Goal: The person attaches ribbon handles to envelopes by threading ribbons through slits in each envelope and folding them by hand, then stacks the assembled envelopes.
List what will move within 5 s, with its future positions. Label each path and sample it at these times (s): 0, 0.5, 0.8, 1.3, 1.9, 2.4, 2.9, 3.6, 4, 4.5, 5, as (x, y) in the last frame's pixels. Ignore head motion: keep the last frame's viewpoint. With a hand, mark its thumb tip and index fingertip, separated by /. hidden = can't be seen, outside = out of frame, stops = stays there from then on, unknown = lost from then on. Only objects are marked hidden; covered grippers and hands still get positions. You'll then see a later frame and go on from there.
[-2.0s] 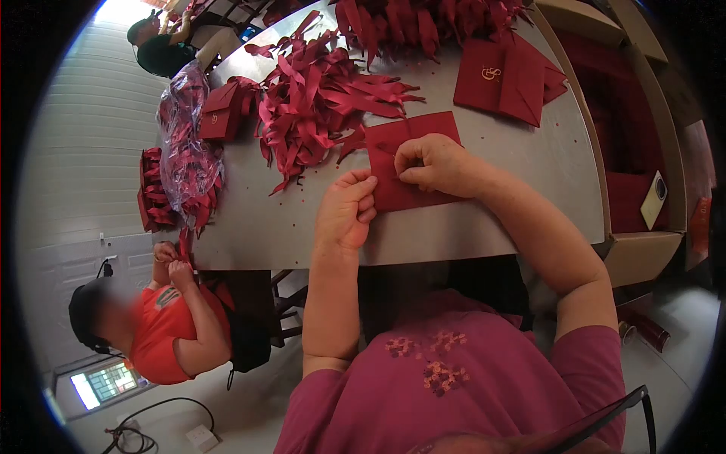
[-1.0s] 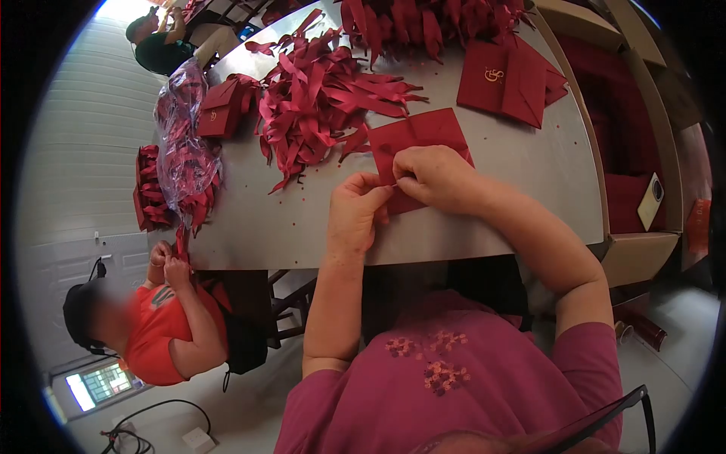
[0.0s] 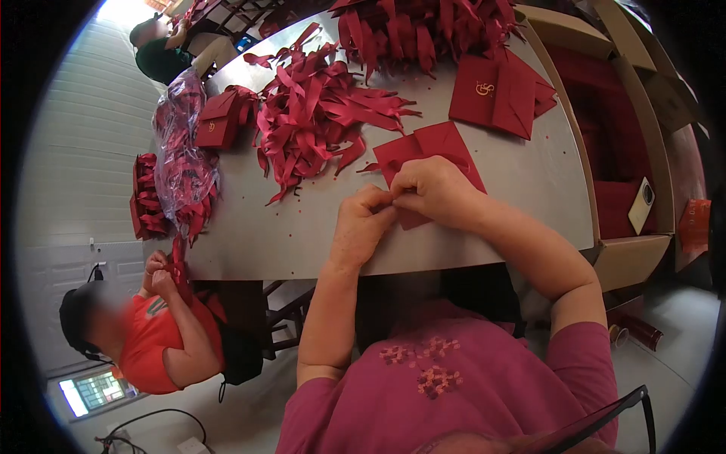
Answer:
red paper envelope with gold logo: (429, 173) (422, 182) (424, 184) (420, 185) (409, 183) (410, 182) (410, 182) (410, 182) (410, 181) (372, 184) (328, 214)
red satin ribbon: (394, 170) (413, 182) (418, 184) (414, 163) (401, 168) (397, 163) (397, 160) (398, 160) (396, 169) (336, 203) (306, 227)
left hand: (395, 213)/(396, 204) (383, 215)/(379, 208) (392, 217)/(393, 208) (387, 213)/(396, 207) (369, 216)/(368, 217) (343, 197)/(341, 195) (355, 192)/(352, 192) (356, 197)/(355, 188) (341, 197)/(337, 192) (287, 215)/(282, 213) (258, 239)/(252, 239)
right hand: (403, 201)/(400, 193) (429, 155)/(438, 141) (413, 143)/(418, 150) (414, 131)/(401, 131) (399, 153)/(382, 138) (398, 151)/(378, 128) (401, 160)/(378, 129) (400, 159)/(377, 134) (405, 138)/(384, 133) (390, 183)/(385, 158) (380, 262)/(353, 228)

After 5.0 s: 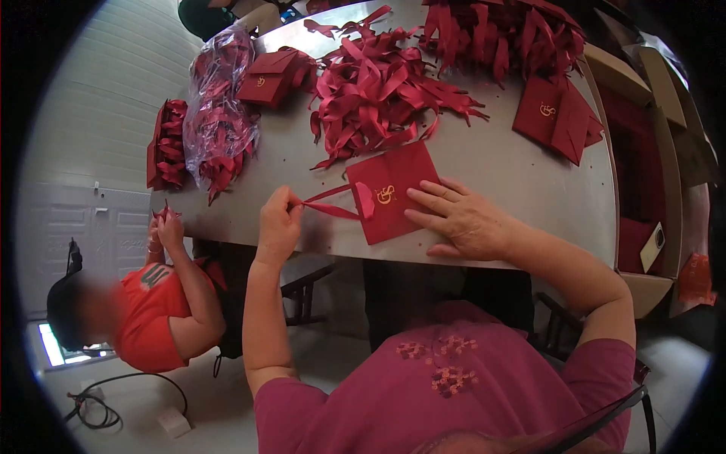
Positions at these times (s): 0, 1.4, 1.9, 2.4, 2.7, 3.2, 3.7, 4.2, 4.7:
red paper envelope with gold logo: (395, 192) (467, 181) (475, 180) (482, 188) (488, 195) (499, 200) (498, 191) (495, 164) (500, 159)
red satin ribbon: (354, 202) (404, 194) hidden hidden hidden hidden hidden hidden hidden
red satin ribbon: hidden hidden hidden hidden hidden (455, 42) (618, 128) (538, 205) (507, 175)
bunch of red ribbons: hidden (392, 99) (488, 66) (444, 31) (444, 40) (450, 99) stops
left hand: (299, 206)/(293, 204) (369, 193)/(369, 193) (442, 162)/(423, 166) (448, 166)/(437, 163) (450, 164)/(447, 162) (465, 167)/(464, 162) (455, 164)/(456, 159) (453, 148)/(449, 139) (463, 138)/(464, 132)
right hand: (433, 251)/(412, 212) (393, 137)/(390, 133) (531, 67)/(523, 64) outside (452, 9)/(450, 8) (432, 28)/outside (657, 123)/(647, 97) (491, 161)/(486, 157) (490, 143)/(487, 139)

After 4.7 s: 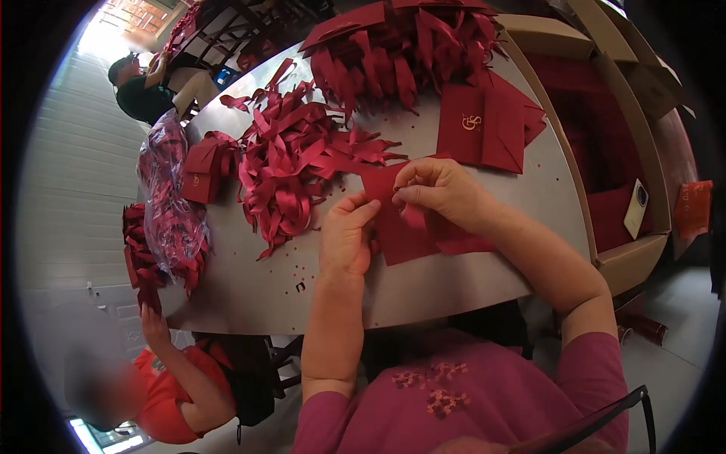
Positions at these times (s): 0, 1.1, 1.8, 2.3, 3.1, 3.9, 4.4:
red paper envelope with gold logo: (417, 212) (416, 223) (419, 222) (427, 227) (428, 226) (426, 223) (424, 217)
red satin ribbon: (431, 225) (440, 236) (442, 238) (445, 234) (446, 233) (438, 236) (431, 240)
left hand: (376, 198)/(378, 189) (371, 199)/(375, 200) (380, 207)/(378, 203) (384, 214)/(384, 210) (385, 211)/(382, 210) (391, 212)/(391, 205) (380, 205)/(382, 203)
right hand: (404, 197)/(400, 192) (404, 205)/(405, 208) (405, 206)/(407, 206) (414, 207)/(414, 206) (416, 205)/(416, 206) (410, 207)/(414, 206) (404, 203)/(410, 198)

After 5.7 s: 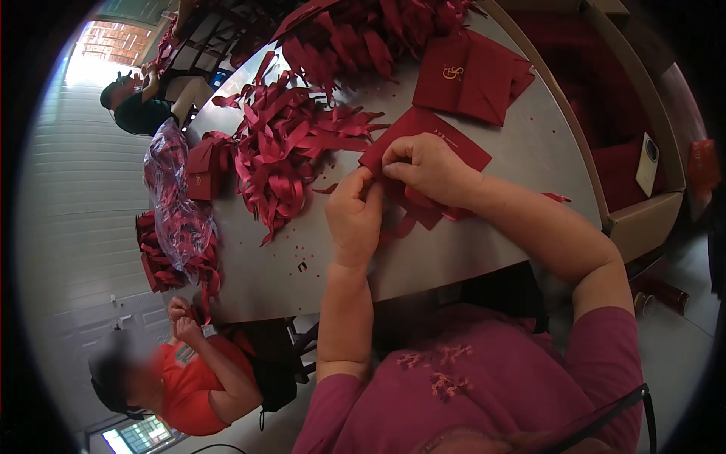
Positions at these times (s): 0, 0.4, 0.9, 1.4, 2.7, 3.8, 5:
red paper envelope with gold logo: (424, 166) (425, 168) (381, 186) (382, 190) (383, 194) (384, 190) (385, 167)
red satin ribbon: (431, 204) (435, 203) (383, 189) (352, 167) (360, 179) (355, 178) (365, 179)
left hand: (374, 182)/(377, 174) (374, 190)/(368, 188) (313, 198)/(309, 198) (303, 195)/(304, 188) (355, 214)/(344, 203) (350, 215)/(346, 210) (353, 219)/(358, 212)
right hand: (390, 167)/(391, 166) (399, 194)/(387, 173) (456, 216)/(430, 195) (430, 151)/(354, 103) (376, 208)/(377, 204) (373, 215)/(377, 208) (383, 210)/(386, 202)

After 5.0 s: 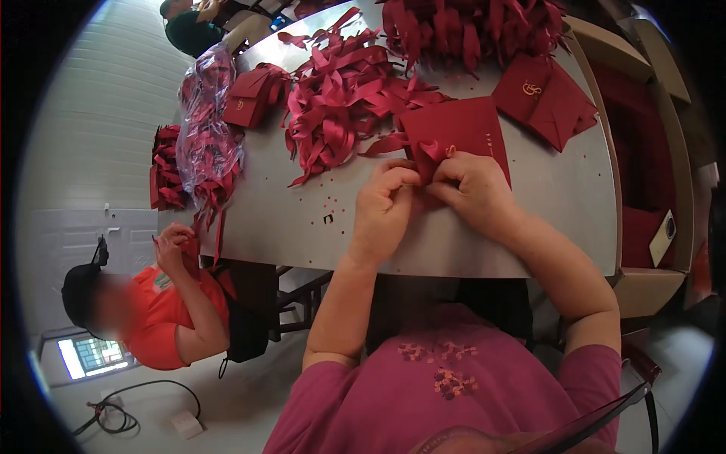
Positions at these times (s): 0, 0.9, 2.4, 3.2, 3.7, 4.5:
red paper envelope with gold logo: (456, 148) (434, 160) (434, 175) (425, 188) stops
red satin ribbon: (378, 217) (378, 217) (378, 217) (378, 217) (378, 217) (401, 242)
red satin ribbon: (432, 152) (424, 166) (421, 150) (422, 169) (388, 194) (392, 198)
left hand: (409, 185)/(417, 180) (413, 199)/(417, 194) (382, 179)/(384, 173) (362, 198)/(362, 194) (327, 219)/(328, 215) (392, 166)/(385, 158)
right hand: (439, 186)/(444, 181) (438, 171)/(441, 160) (444, 148)/(427, 126) (455, 123)/(425, 134) (448, 126)/(421, 140) (443, 142)/(420, 161)

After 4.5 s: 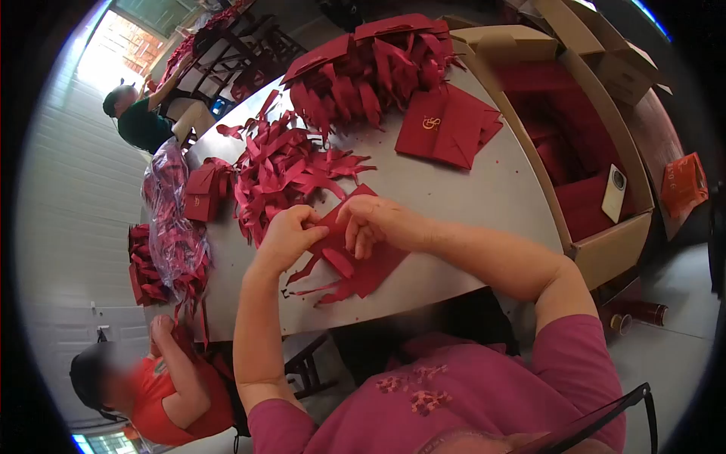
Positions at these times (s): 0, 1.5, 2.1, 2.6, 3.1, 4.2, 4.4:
red paper envelope with gold logo: (360, 242) (368, 31) (382, 29) stops
red paper envelope with gold logo: (440, 127) (440, 127) (443, 124) (380, 228) (378, 223) (389, 219) (384, 216)
left hand: (324, 233)/(318, 228) (252, 207)/(261, 213) (274, 203)/(283, 208) (348, 219)/(337, 205) (344, 226)/(329, 202) (353, 214)/(354, 223) (345, 209)/(350, 214)
right hand: (352, 204)/(340, 224) (370, 52)/(355, 25) (446, 161)/(446, 121) (390, 275)/(377, 252) (385, 280)/(366, 249) (310, 215)/(303, 206) (246, 160)/(246, 158)

